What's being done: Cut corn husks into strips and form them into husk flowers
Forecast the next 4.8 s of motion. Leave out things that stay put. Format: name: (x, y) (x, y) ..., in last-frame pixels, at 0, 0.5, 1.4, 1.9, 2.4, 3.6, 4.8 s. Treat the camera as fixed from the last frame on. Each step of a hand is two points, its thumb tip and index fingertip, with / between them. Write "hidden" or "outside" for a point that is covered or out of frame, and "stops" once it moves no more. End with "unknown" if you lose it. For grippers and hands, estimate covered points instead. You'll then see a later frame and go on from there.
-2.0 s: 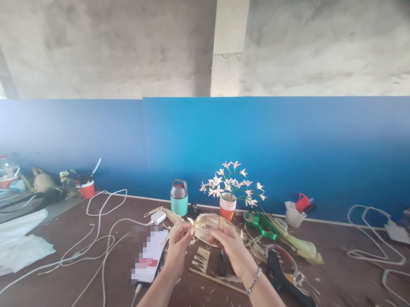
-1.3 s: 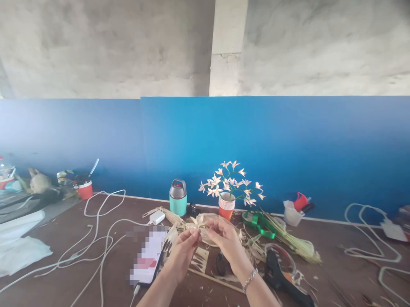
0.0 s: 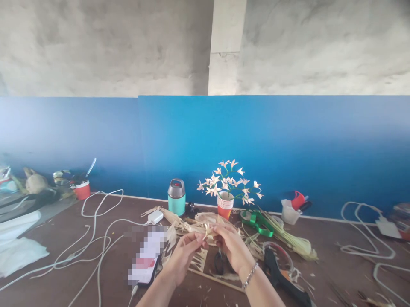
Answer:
small pale husk flower: (208, 230) (208, 232) (207, 232) (197, 229) (180, 220) (150, 198) (239, 218)
left hand: (204, 238)/(205, 242) (205, 238)/(206, 237) (204, 237)/(204, 236) (197, 234)/(198, 236) (179, 223)/(176, 223) (168, 211)/(164, 209) (233, 224)/(234, 223)
right hand: (210, 226)/(210, 229) (211, 227)/(208, 229) (209, 224)/(207, 230) (218, 216)/(209, 219) (211, 221)/(206, 228) unknown

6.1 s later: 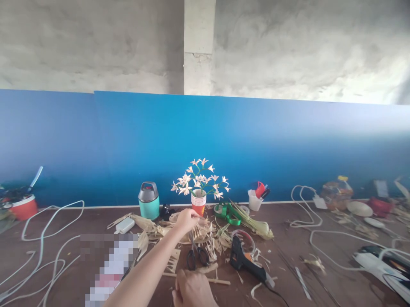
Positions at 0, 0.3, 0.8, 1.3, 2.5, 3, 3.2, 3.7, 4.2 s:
black-handled scissors: (195, 252) (195, 252) (195, 252) (195, 252) (201, 251) (205, 263) (209, 266) (192, 250) (192, 253)
small fringed husk piece: (173, 261) (173, 261) (173, 261) (174, 265) (170, 242) (164, 237) (163, 236) (173, 253) (178, 252)
left hand: (198, 219)/(200, 219) (194, 216)/(198, 213) (179, 217)/(182, 214) (174, 265)/(180, 259) (168, 244)/(166, 249) (163, 241)/(161, 242) (163, 241)/(159, 242) (167, 251)/(172, 254) (179, 254)/(179, 258)
right hand: (180, 295)/(177, 286) (183, 296)/(178, 287) (181, 278)/(177, 283) (194, 265)/(186, 257) (201, 256)/(200, 248) (197, 260)/(200, 265) (196, 261)/(206, 272) (187, 252)/(189, 250) (177, 266)/(189, 250)

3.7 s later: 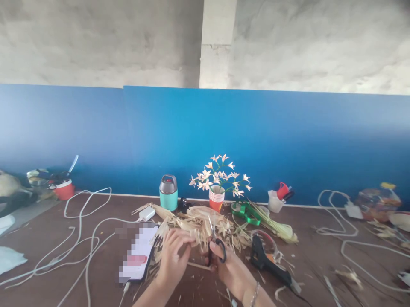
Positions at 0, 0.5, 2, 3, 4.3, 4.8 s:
black-handled scissors: (215, 244) (214, 246) (217, 218) (208, 242) (209, 242) (210, 240)
small fringed husk piece: (194, 244) (198, 243) (182, 225) (199, 242) (194, 257) (194, 262)
left hand: (189, 242)/(194, 244) (200, 245)/(200, 249) (188, 231)/(187, 233) (195, 249)/(197, 234) (193, 243)/(193, 248) (175, 236)/(179, 229)
right hand: (210, 245)/(210, 243) (200, 257)/(209, 243) (204, 220)/(208, 217) (198, 254)/(206, 234) (204, 248)/(205, 236) (209, 246)/(207, 234)

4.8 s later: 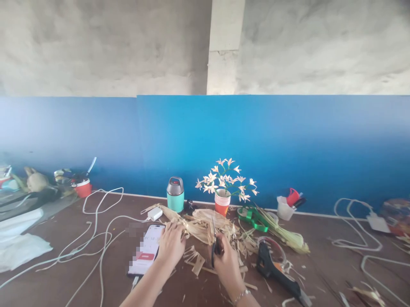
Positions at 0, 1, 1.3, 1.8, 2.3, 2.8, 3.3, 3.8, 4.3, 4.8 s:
black-handled scissors: (215, 243) (200, 258) (200, 259) (188, 263) (120, 279) (213, 222) (208, 219) (200, 257) (216, 246) (225, 247)
large dried corn husk: (210, 218) (210, 218) (210, 218) (210, 218) (210, 218) (210, 218) (210, 218) (210, 218) (212, 214) (212, 208)
left hand: (180, 237)/(184, 231) (191, 217)/(193, 220) (191, 219)/(194, 219) (189, 216)/(192, 220) (186, 214)/(191, 217) (188, 217)/(192, 220) (196, 219)/(193, 216) (190, 220)/(192, 219) (197, 207)/(200, 210) (198, 198)/(202, 201)
right hand: (213, 249)/(212, 238) (203, 271)/(196, 257) (203, 269)/(196, 257) (187, 276)/(182, 268) outside/(110, 280) (201, 220)/(209, 214) (199, 225)/(204, 216) (192, 265)/(186, 250) (216, 260)/(213, 262) unknown

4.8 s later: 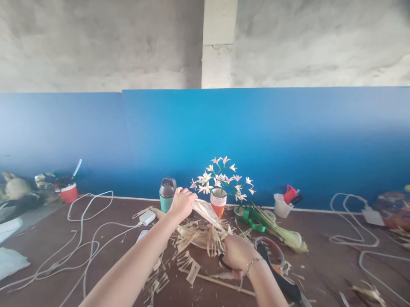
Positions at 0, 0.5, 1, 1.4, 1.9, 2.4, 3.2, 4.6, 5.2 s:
black-handled scissors: (221, 252) (231, 252) (200, 267) (187, 251) (194, 240) (206, 235) (193, 244) (190, 242) (190, 241)
large dried corn husk: (206, 211) (202, 206) (188, 201) (169, 222) (180, 231) (182, 230) (161, 237) (150, 234) (151, 234)
left hand: (192, 199)/(197, 202) (192, 195)/(197, 198) (168, 201)/(172, 200) (153, 228)/(152, 230) (186, 253)/(179, 263) (189, 227)/(185, 225) (174, 229)/(174, 228) (167, 225)/(166, 223) (168, 224)/(166, 223)

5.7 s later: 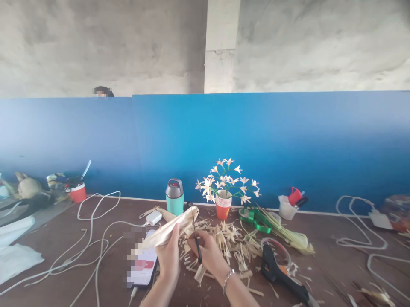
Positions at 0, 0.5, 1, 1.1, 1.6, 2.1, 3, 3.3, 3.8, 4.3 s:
large dried corn husk: (168, 230) (168, 232) (168, 233) (169, 233) (159, 230) (163, 227) (167, 228) (169, 226) (169, 224) (172, 225)

